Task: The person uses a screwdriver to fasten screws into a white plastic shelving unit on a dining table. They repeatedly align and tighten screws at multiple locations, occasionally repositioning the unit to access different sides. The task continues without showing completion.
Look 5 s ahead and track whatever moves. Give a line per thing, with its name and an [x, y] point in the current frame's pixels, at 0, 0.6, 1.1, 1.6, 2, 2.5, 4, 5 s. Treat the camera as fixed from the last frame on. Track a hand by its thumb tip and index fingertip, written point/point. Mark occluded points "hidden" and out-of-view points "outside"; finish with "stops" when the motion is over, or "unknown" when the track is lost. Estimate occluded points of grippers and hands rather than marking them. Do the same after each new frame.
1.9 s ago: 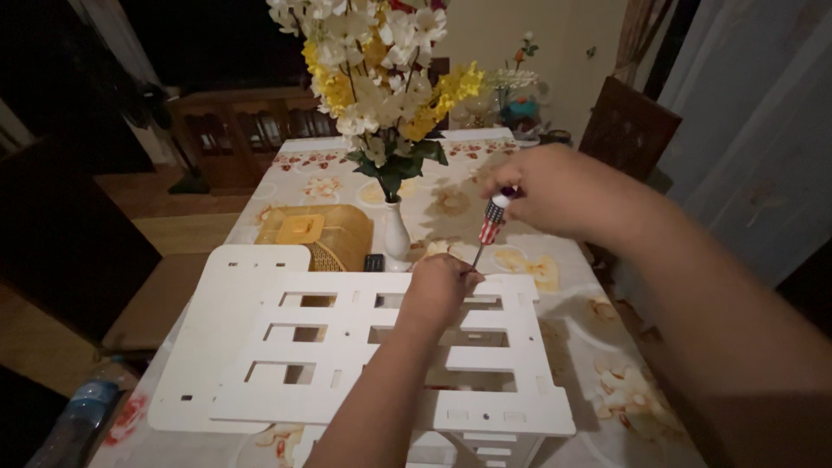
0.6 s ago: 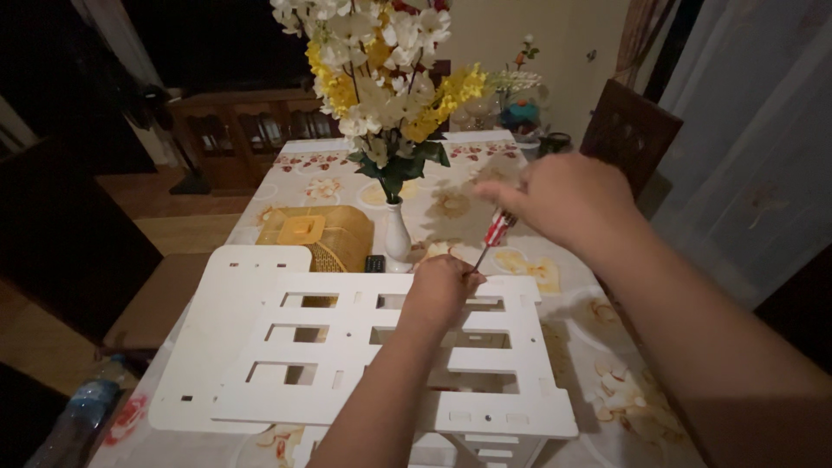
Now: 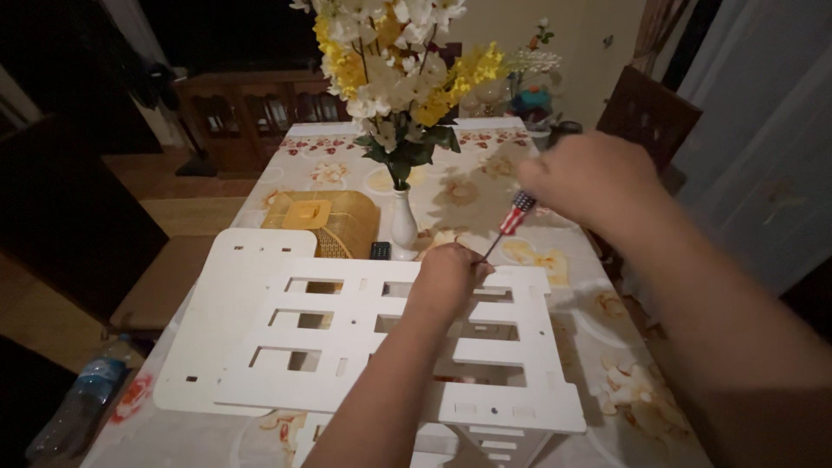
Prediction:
screwdriver with stars-and-stripes handle: [511, 224] [478, 289] [252, 462] outside outside outside stops
white slotted plastic shelving unit: [403, 348] [403, 348] [403, 348] [403, 348] [403, 348] [403, 348] [388, 364] [405, 356]
left hand: [491, 271]/[483, 268] [426, 240]/[420, 224] [248, 401]/[251, 380] [278, 442]/[287, 456] [295, 461]/outside outside/[293, 443] [370, 354]/[362, 360] [260, 410]/[250, 365]
right hand: [527, 166]/[563, 187] [507, 303]/[520, 292] outside/[317, 435] outside/[320, 467] outside/[321, 446] outside [504, 340]/[529, 351] [538, 430]/[537, 404]

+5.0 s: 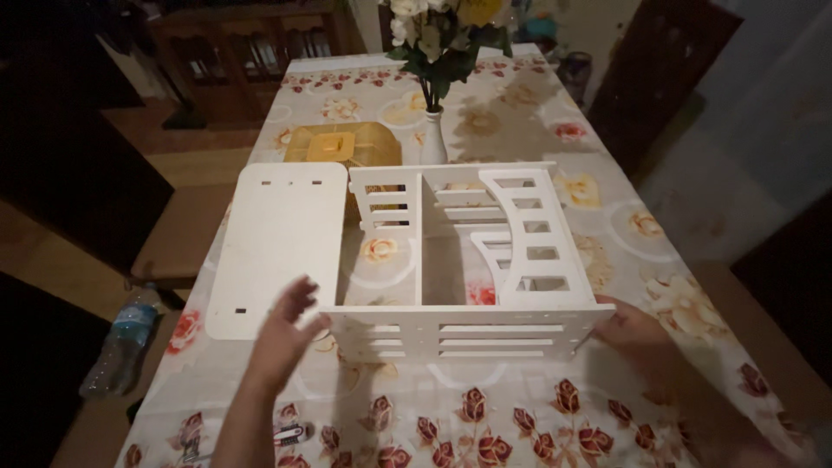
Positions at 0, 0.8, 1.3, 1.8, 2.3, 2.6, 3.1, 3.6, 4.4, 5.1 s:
screwdriver with stars-and-stripes handle: [278, 436] [278, 436] [278, 436] [278, 436] [278, 436] [278, 436] [278, 436] [278, 436] [269, 412] [521, 262]
white slotted plastic shelving unit: [462, 264] [472, 338] [467, 248] [469, 228] [469, 232] [471, 239] [476, 237] [460, 242] stops
left hand: [330, 315]/[312, 277] [321, 301]/[312, 295] [344, 191]/[300, 187] [447, 301]/[428, 306] [413, 229]/[435, 248] [415, 247]/[433, 259] [356, 314]/[346, 302] [194, 414]/[191, 405] outside/[207, 459] [362, 335]/[363, 317]
right hand: [589, 324]/[583, 306] [643, 299]/[646, 325] [591, 186]/[602, 162] [572, 162]/[588, 146] [574, 167]/[587, 154] [576, 173]/[588, 161] [507, 193]/[535, 150] [316, 397]/[319, 364] [328, 415]/[329, 389] [596, 256]/[574, 254]

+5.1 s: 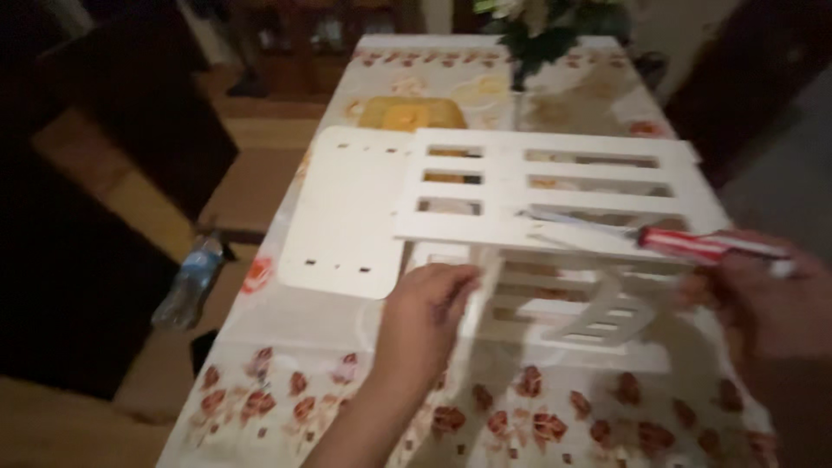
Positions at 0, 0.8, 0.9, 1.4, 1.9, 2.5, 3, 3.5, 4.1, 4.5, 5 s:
screwdriver with stars-and-stripes handle: [667, 242] outside outside outside outside outside outside outside outside outside outside
left hand: [469, 289]/[471, 273] [694, 279]/[687, 271] [698, 274]/[689, 267] [696, 267]/[684, 253] [690, 270]/[680, 255] [687, 262]/[681, 256] [702, 255]/[688, 243] [703, 246]/[702, 231] [698, 256]/[691, 240] [697, 251]/[691, 236] [698, 257]/[689, 247]
right hand: [735, 254]/[704, 249] outside outside outside outside outside [778, 121]/[824, 100] [819, 118]/[825, 76] outside/[809, 93] [799, 110]/outside [817, 107]/[822, 88]

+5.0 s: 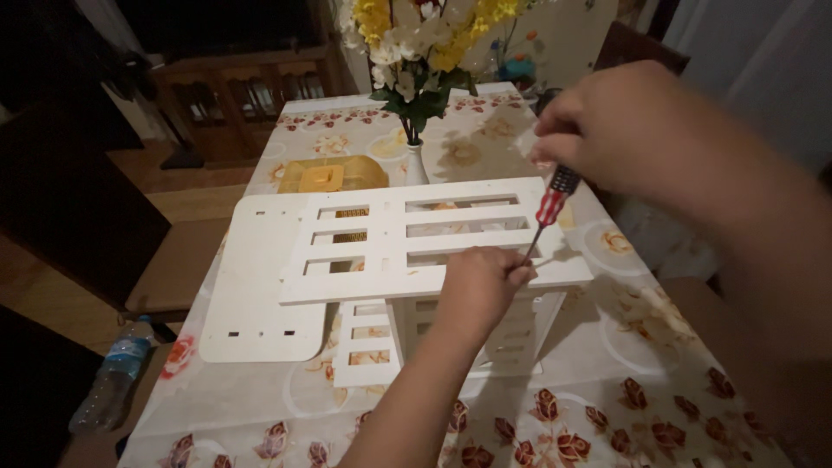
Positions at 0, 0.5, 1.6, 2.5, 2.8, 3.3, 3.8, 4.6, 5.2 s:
right hand: [543, 154]/[551, 138] [536, 168]/[589, 162] [529, 171]/[533, 117] [574, 188]/[552, 156] [539, 143]/[593, 161] [569, 193]/[552, 167] [553, 164]/[631, 189] [552, 178]/[610, 174] [542, 160]/[627, 193]

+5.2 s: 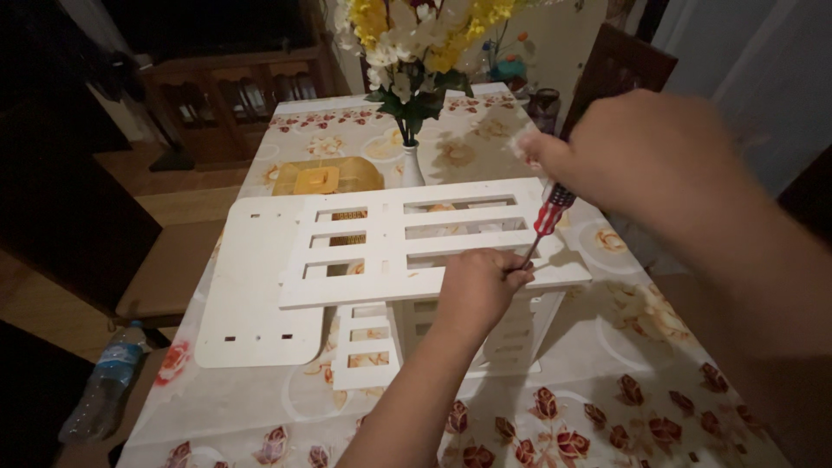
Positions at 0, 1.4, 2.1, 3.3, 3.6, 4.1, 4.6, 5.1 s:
right hand: [541, 158]/[626, 191] [537, 152]/[619, 189] [538, 172]/[603, 181] [540, 211]/[520, 159] [541, 185]/[557, 149] [561, 194]/[534, 152] [554, 152]/[620, 179] [548, 183]/[564, 166]

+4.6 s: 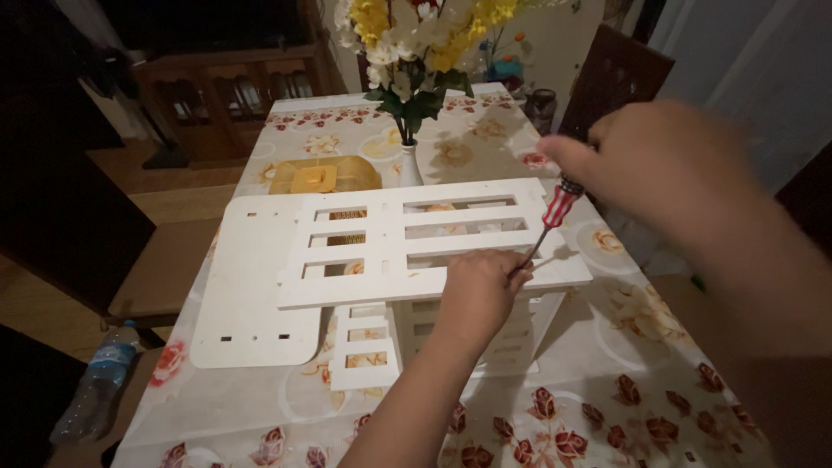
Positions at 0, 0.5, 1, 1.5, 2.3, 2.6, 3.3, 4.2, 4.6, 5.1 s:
screwdriver with stars-and-stripes handle: [556, 209] [547, 217] [541, 215] [538, 220] [528, 220] [549, 213] [552, 217] [543, 227] [545, 225] [537, 209]
right hand: [560, 152]/[627, 180] [555, 183]/[571, 166] [535, 210]/[518, 162] [517, 175]/[579, 203] [528, 206]/[492, 177] [539, 156]/[585, 165] [540, 156]/[610, 166] [545, 191]/[616, 213] [538, 195]/[552, 155] [549, 206]/[523, 153]

